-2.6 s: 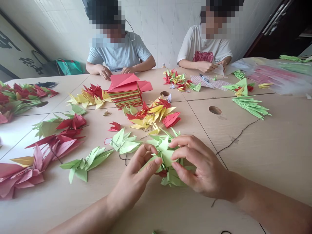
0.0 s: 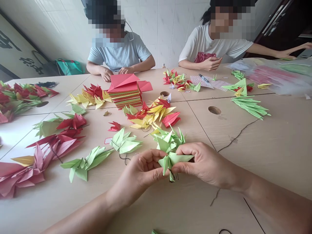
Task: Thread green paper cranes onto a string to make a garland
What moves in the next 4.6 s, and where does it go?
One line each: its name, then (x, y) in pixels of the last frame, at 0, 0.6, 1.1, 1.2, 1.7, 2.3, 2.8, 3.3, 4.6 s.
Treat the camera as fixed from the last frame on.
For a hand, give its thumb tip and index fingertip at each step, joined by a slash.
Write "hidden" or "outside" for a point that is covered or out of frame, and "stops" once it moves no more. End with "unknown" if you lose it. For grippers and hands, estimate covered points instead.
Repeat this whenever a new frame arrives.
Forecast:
left hand: (176, 171)/(170, 161) (176, 178)/(169, 171) (170, 178)/(170, 173) (172, 175)/(170, 170) (178, 187)/(169, 175) (172, 168)/(167, 165) (174, 169)/(171, 171) (176, 169)/(170, 174) (167, 169)/(163, 169)
right hand: (168, 171)/(177, 171) (167, 173)/(179, 175) (168, 175)/(181, 177) (169, 170)/(178, 171) (175, 175)/(173, 183) (173, 172)/(172, 168) (174, 172)/(172, 175) (174, 169)/(172, 175) (179, 164)/(176, 171)

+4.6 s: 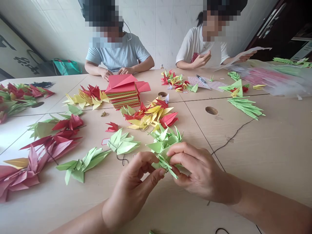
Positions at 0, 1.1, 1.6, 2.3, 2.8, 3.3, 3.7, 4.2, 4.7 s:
string of green paper cranes: (165, 148) (164, 148) (166, 157) (165, 153) (168, 152) (165, 149) (166, 149) (162, 149) (163, 148)
left hand: (164, 170)/(160, 169) (163, 171)/(155, 167) (155, 167)/(159, 176) (157, 161)/(153, 148) (160, 160)/(162, 145) (159, 158)/(160, 145) (163, 170)/(161, 149) (127, 183)/(139, 158) (129, 185)/(138, 165)
right hand: (176, 165)/(173, 171) (171, 166)/(171, 173) (188, 126)/(185, 124) (179, 131)/(176, 125) (177, 132)/(174, 128) (187, 128)/(181, 126) (189, 172)/(187, 157) (216, 150)/(205, 143) (201, 154)/(195, 142)

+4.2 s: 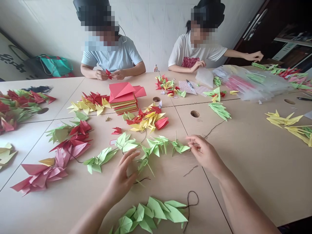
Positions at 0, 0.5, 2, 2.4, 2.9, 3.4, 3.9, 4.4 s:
string of green paper cranes: (157, 147) (158, 146) (156, 157) (155, 154) (154, 155) (156, 153) (156, 149) (153, 151)
left hand: (135, 170)/(141, 153) (135, 171)/(141, 158) (126, 174)/(121, 161) (119, 175)/(119, 174) (126, 165)/(127, 166) (125, 165)/(125, 168) (114, 160)/(112, 164) (120, 161)/(117, 162)
right hand: (191, 146)/(185, 142) (183, 149)/(180, 141) (187, 152)/(183, 141) (185, 150)/(183, 140) (182, 153)/(178, 143) (182, 152)/(178, 143) (190, 148)/(184, 138) (180, 151)/(179, 145)

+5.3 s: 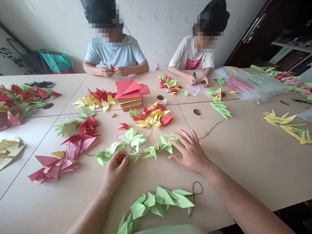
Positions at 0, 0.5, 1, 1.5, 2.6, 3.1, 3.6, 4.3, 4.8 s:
string of green paper cranes: (158, 148) (161, 148) (165, 143) (166, 142) (156, 149) (156, 150) (156, 149) (165, 153) (169, 149)
left hand: (130, 155)/(128, 157) (131, 156)/(129, 156) (131, 156)/(129, 156) (134, 158)/(131, 159) (116, 165)/(113, 162) (105, 165)/(102, 162) (105, 164)/(102, 162) (145, 158)/(147, 153) (172, 150)/(171, 146)
right hand: (168, 155)/(169, 141) (163, 158)/(164, 144) (155, 172)/(156, 156) (140, 178)/(140, 160) (190, 148)/(188, 146) (201, 146)/(196, 142) (200, 145)/(196, 142) (196, 147)/(192, 142) (196, 147)/(193, 143)

